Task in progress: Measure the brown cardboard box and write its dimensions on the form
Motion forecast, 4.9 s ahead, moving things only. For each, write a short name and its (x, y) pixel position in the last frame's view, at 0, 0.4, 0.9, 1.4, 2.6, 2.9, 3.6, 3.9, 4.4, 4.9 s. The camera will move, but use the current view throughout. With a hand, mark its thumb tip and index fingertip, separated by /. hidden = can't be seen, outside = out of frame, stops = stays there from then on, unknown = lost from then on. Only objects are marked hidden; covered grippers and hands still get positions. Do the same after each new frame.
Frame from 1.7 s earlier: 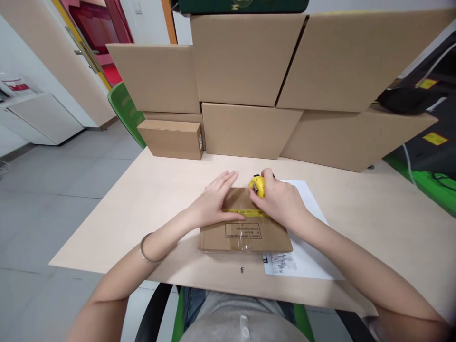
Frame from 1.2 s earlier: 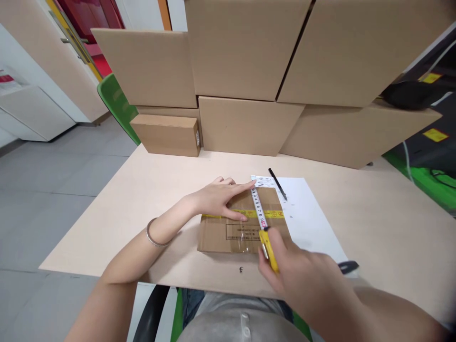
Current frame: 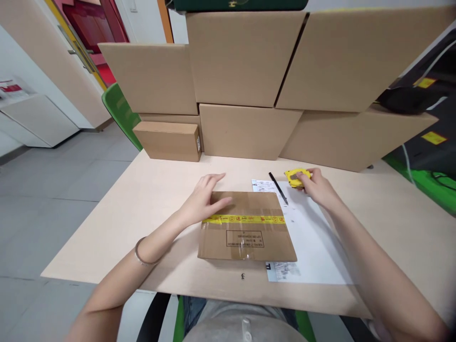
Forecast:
yellow tape measure: (298, 178) (293, 193) (273, 195) (273, 195) (273, 195) (273, 195) (272, 194) (281, 200) (305, 181) (241, 166)
black pen: (279, 188) (279, 188) (259, 183) (274, 170) (290, 175) (288, 175) (267, 180) stops
left hand: (231, 200)/(228, 177) (214, 200)/(217, 192) (215, 199)/(218, 196) (214, 197)/(218, 196) (217, 196)/(222, 198) (213, 199)/(217, 197) (210, 201)/(219, 197) (211, 200)/(220, 198) (204, 196)/(220, 197) (202, 198)/(220, 197)
right hand: (296, 173)/(299, 173) (290, 191)/(295, 191) (267, 187)/(270, 184) (263, 177)/(263, 175) (265, 182)/(267, 182) (263, 182)/(263, 179) (274, 200)/(272, 195) (279, 206)/(281, 194) (307, 177)/(311, 177) (245, 170)/(243, 167)

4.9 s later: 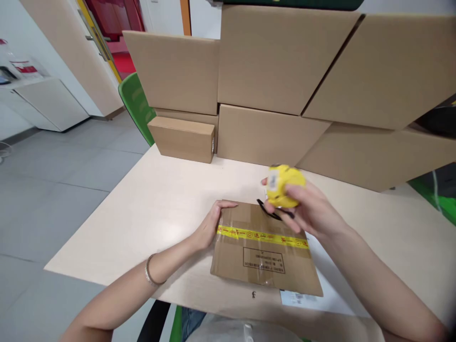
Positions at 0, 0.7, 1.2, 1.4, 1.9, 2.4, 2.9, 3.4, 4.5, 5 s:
yellow tape measure: (285, 186) (302, 227) (229, 226) (244, 226) (335, 239) (311, 235) (247, 226) (296, 283) (282, 215) (331, 219)
left hand: (217, 206)/(234, 206) (227, 222)/(235, 207) (208, 196)/(229, 210) (218, 211)/(233, 207) (225, 224)/(234, 208) (226, 224)/(234, 208) (218, 206)/(235, 206) (271, 283)/(277, 264) (278, 337)/(291, 287) (225, 219)/(222, 202)
right hand: (278, 186)/(270, 180) (293, 236)/(288, 224) (224, 234)/(208, 221) (240, 234)/(225, 221) (335, 245)/(318, 227) (309, 243)/(289, 223) (250, 236)/(232, 229) (306, 285)/(286, 285) (292, 216)/(272, 222) (325, 223)/(322, 221)

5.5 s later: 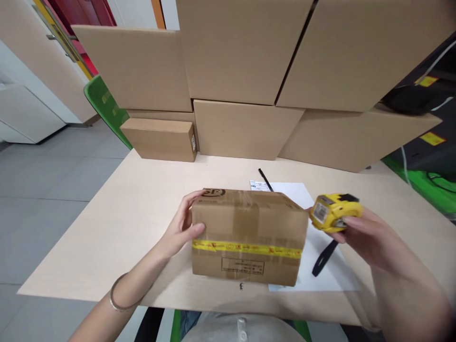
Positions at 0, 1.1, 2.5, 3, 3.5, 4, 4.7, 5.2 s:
brown cardboard box with yellow tape: (248, 239) (262, 232) (244, 239) stops
yellow tape measure: (336, 213) (344, 219) (251, 239) stops
black pen: (266, 181) (266, 181) (266, 181) (268, 181) (304, 184) (311, 195) (304, 206) (300, 200)
left hand: (204, 225)/(205, 194) (216, 264)/(213, 213) (204, 207)/(208, 209) (208, 207)/(214, 203) unknown
right hand: (336, 210)/(324, 212) (344, 218)/(328, 200) (250, 225)/(256, 220) (271, 194)/(273, 194) (276, 194)/(275, 194) (276, 193)/(275, 192) (269, 203)/(274, 207) (269, 204)/(267, 199)

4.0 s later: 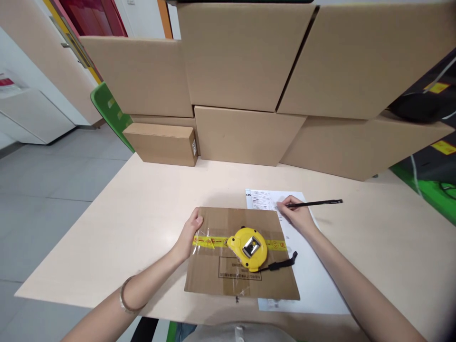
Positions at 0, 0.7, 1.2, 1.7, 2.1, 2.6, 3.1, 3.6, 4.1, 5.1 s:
yellow tape measure: (249, 248) (249, 248) (249, 248) (249, 248) (249, 248) (249, 248) (249, 248) (249, 248) (242, 252) (311, 238)
black pen: (312, 203) (305, 215) (301, 208) (303, 209) (301, 209) (303, 209) (299, 207) (266, 200) (276, 213) (276, 213)
left hand: (203, 214)/(211, 210) (202, 214)/(212, 209) (202, 214)/(212, 210) (203, 214)/(212, 209) (202, 214)/(212, 208) (202, 214)/(211, 210) (203, 214)/(212, 211) (201, 215)/(206, 202) (189, 212)/(213, 216) (204, 227)/(214, 216)
right hand: (276, 201)/(276, 198) (269, 210)/(274, 214) (269, 211)/(267, 206) (268, 211)/(266, 206) (268, 211)/(266, 205) (268, 211)/(267, 206) (269, 210)/(267, 206) (271, 212)/(281, 219) (239, 273)/(240, 234) (309, 248)/(298, 228)

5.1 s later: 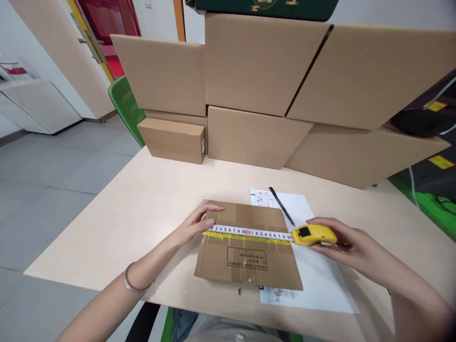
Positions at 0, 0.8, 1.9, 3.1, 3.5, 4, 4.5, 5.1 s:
brown cardboard box with yellow tape: (247, 243) (248, 247) (248, 236) (244, 236) (261, 236) (262, 245) stops
yellow tape measure: (314, 236) (227, 223) (255, 186) (302, 236) (360, 228) (221, 218) (352, 244) (264, 223)
left hand: (213, 219)/(222, 210) (203, 207)/(220, 207) (227, 280)/(264, 276) (207, 210)/(219, 203) (218, 249)/(217, 205) (214, 265)/(202, 204) (218, 267)/(222, 223) (217, 270)/(210, 208)
right hand: (313, 244)/(302, 227) (233, 233)/(218, 216) (264, 188)/(245, 187) (305, 233)/(294, 226) (369, 218)/(340, 199) (216, 229)/(201, 215) (340, 251)/(325, 236) (258, 236)/(242, 217)

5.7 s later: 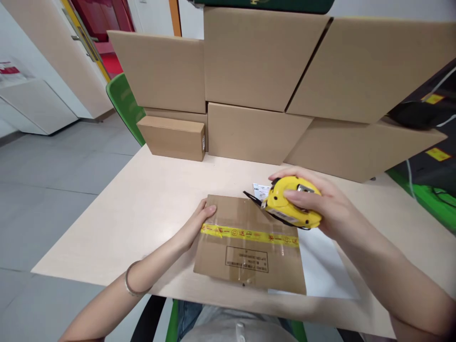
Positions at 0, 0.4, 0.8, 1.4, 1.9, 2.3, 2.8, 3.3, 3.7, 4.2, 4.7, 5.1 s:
yellow tape measure: (295, 201) (261, 220) (261, 216) (261, 216) (261, 216) (261, 216) (261, 216) (261, 216) (261, 216) (257, 219) (228, 198) (221, 215)
black pen: (283, 191) (283, 191) (283, 191) (315, 192) (317, 198) (316, 199) (313, 202) (307, 193) (283, 193) (278, 188) stops
right hand: (278, 190)/(269, 182) (253, 215)/(248, 203) (292, 193)/(295, 195) (288, 199)/(292, 206) (281, 204)/(292, 208) (280, 204)/(290, 208) (279, 204)/(278, 204) (278, 202)/(284, 209) (283, 201)/(293, 215) (254, 229)/(254, 208) (221, 208)/(221, 193) (218, 225)/(209, 207)

